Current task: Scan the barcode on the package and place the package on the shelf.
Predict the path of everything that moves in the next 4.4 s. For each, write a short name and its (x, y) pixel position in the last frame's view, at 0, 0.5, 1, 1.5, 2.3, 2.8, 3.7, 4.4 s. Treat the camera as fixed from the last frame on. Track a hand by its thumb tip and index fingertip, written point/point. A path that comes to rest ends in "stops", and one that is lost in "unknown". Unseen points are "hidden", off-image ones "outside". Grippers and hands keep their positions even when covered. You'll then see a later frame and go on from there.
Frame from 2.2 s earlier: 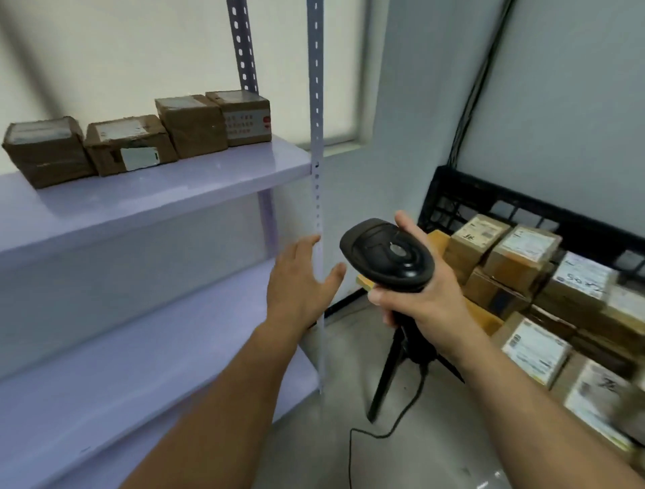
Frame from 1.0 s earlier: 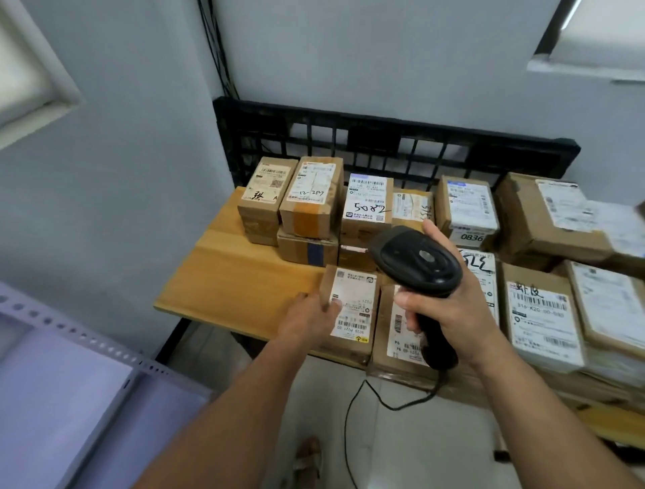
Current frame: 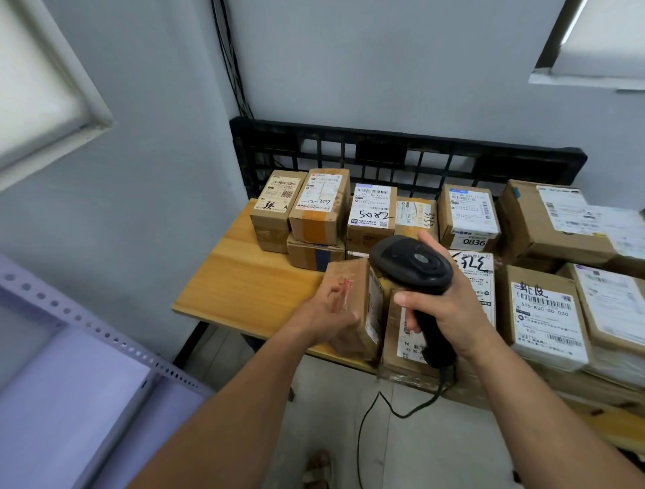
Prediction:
black handheld barcode scanner: (415, 272) (419, 273) (409, 276) (416, 332) (309, 370) outside outside outside
cardboard box with white label and yellow corner mark: (355, 308) (355, 316) (316, 257) (270, 289) (51, 333) hidden outside outside
left hand: (361, 316)/(345, 287) (366, 318)/(329, 291) (312, 288)/(263, 224) (269, 308)/(202, 232) (137, 316)/(43, 242) outside outside outside
right hand: (395, 303)/(417, 230) (399, 305)/(416, 232) (384, 320)/(405, 212) (388, 401)/(398, 261) (264, 442)/(284, 269) outside outside outside

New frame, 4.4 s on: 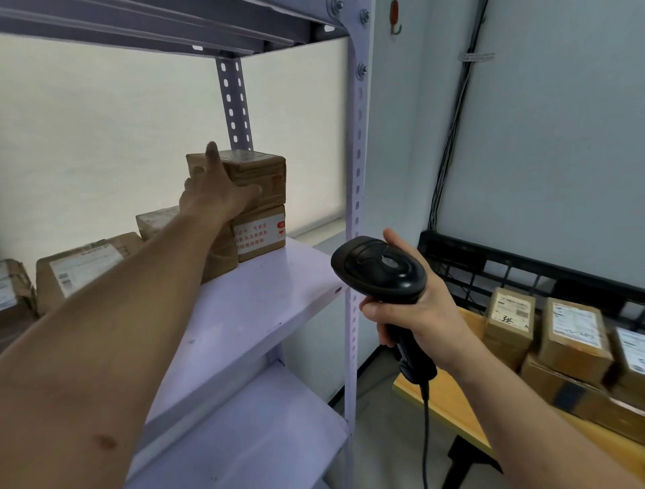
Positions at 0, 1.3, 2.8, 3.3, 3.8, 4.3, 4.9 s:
black handheld barcode scanner: (385, 278) outside outside outside outside outside outside
left hand: (257, 189)/(212, 146) outside/(631, 380) outside outside outside outside outside/(609, 300)
right hand: (367, 315)/(383, 232) outside outside outside outside outside outside

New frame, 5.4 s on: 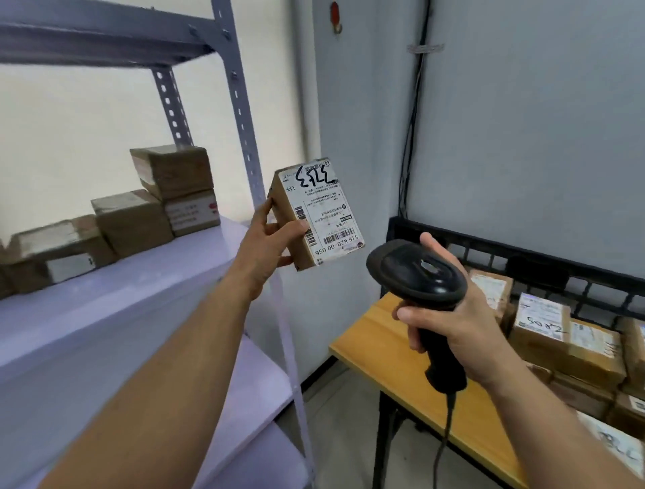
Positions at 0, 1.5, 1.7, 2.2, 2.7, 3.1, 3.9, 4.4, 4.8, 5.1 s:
black handheld barcode scanner: (423, 283) (220, 237) (223, 239) (289, 272) (488, 352) outside outside outside outside outside
cardboard box marked 3753: (316, 213) (122, 179) (119, 178) stops
cardboard box marked 7786: (612, 444) (612, 444) (612, 444) (612, 444) (612, 444) (612, 444) (598, 464) (608, 452) (611, 457) (580, 368)
left hand: (302, 226)/(280, 199) (122, 178)/(84, 150) (125, 180)/(72, 144) (216, 241)/(184, 214) (420, 350)/(386, 314) (552, 397)/(511, 353) (583, 436)/(562, 437) (591, 434)/(565, 413) (611, 469)/(548, 388) (570, 394)/(515, 318)
right hand: (397, 320)/(421, 232) (207, 267)/(215, 204) (210, 271)/(218, 206) (267, 309)/(284, 233) (471, 394)/(493, 301) (643, 443)/outside outside outside outside outside

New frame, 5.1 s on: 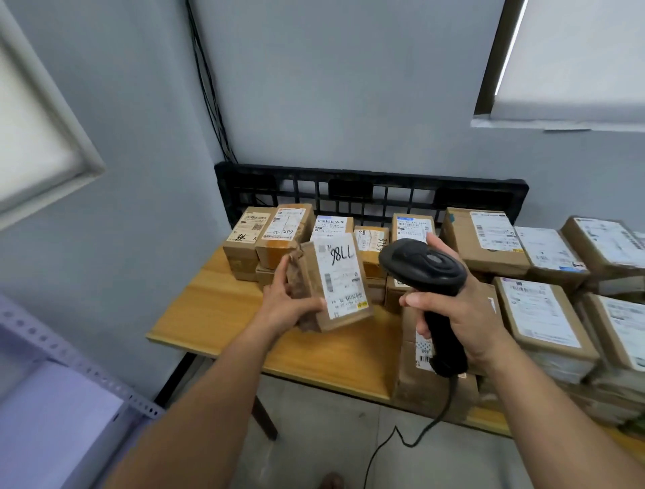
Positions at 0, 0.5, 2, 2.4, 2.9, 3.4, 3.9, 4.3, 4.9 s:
black handheld barcode scanner: (428, 276) (419, 304) outside outside outside outside outside outside (279, 258)
cardboard box marked 7786: (333, 281) (303, 239) outside hidden outside outside outside outside hidden
left hand: (329, 307)/(289, 250) (297, 273)/(250, 213) outside unknown
right hand: (400, 306)/(421, 233) (391, 352)/(406, 244) outside outside outside outside outside outside (250, 297)/(271, 216)

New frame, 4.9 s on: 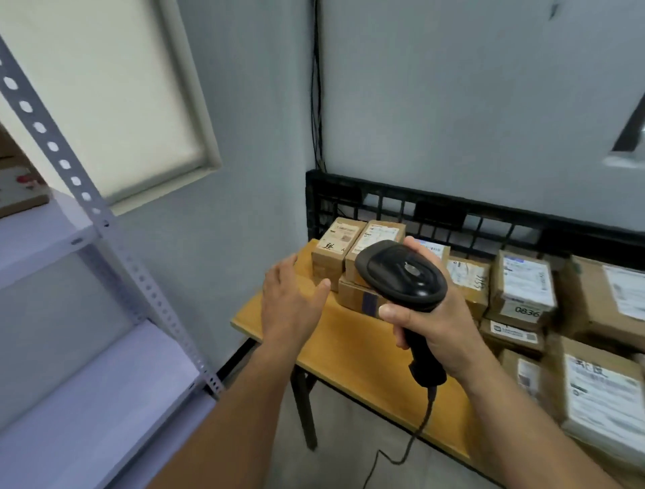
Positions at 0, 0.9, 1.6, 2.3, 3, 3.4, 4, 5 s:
black handheld barcode scanner: (406, 282) (398, 225) (382, 229) (374, 222) (389, 256) (379, 325) (149, 355) outside
cardboard box with beige label marked 张: (337, 245) (341, 238) (344, 243) (321, 222) (309, 246) (273, 285) (15, 302) hidden
left hand: (324, 276)/(291, 251) (325, 234)/(321, 238) (330, 234)/(334, 248) (316, 236)/(303, 225) (314, 281)/(276, 237) (282, 330)/(231, 273) (33, 363)/outside unknown
right hand: (377, 317)/(399, 238) (377, 242)/(398, 201) (364, 239)/(383, 215) (354, 235)/(374, 203) (364, 281)/(386, 210) (347, 373)/(366, 264) (79, 442)/(157, 260) outside

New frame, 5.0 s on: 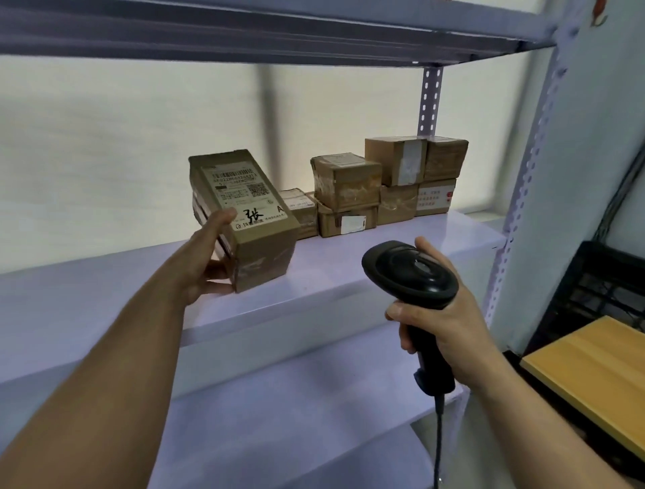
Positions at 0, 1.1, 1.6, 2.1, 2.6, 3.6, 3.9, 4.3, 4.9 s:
black handheld barcode scanner: (416, 284) (643, 286) outside outside outside outside outside outside outside
cardboard box with beige label marked 张: (245, 217) (492, 201) (496, 200) (490, 196) (535, 200) hidden hidden hidden hidden
left hand: (236, 209)/(245, 220) (493, 177)/(473, 207) (503, 167)/(460, 189) (518, 214)/(461, 183) (614, 291)/(569, 261) outside outside outside outside
right hand: (387, 318)/(410, 239) (597, 318)/(632, 240) (621, 310)/outside (616, 313)/outside outside outside outside outside outside

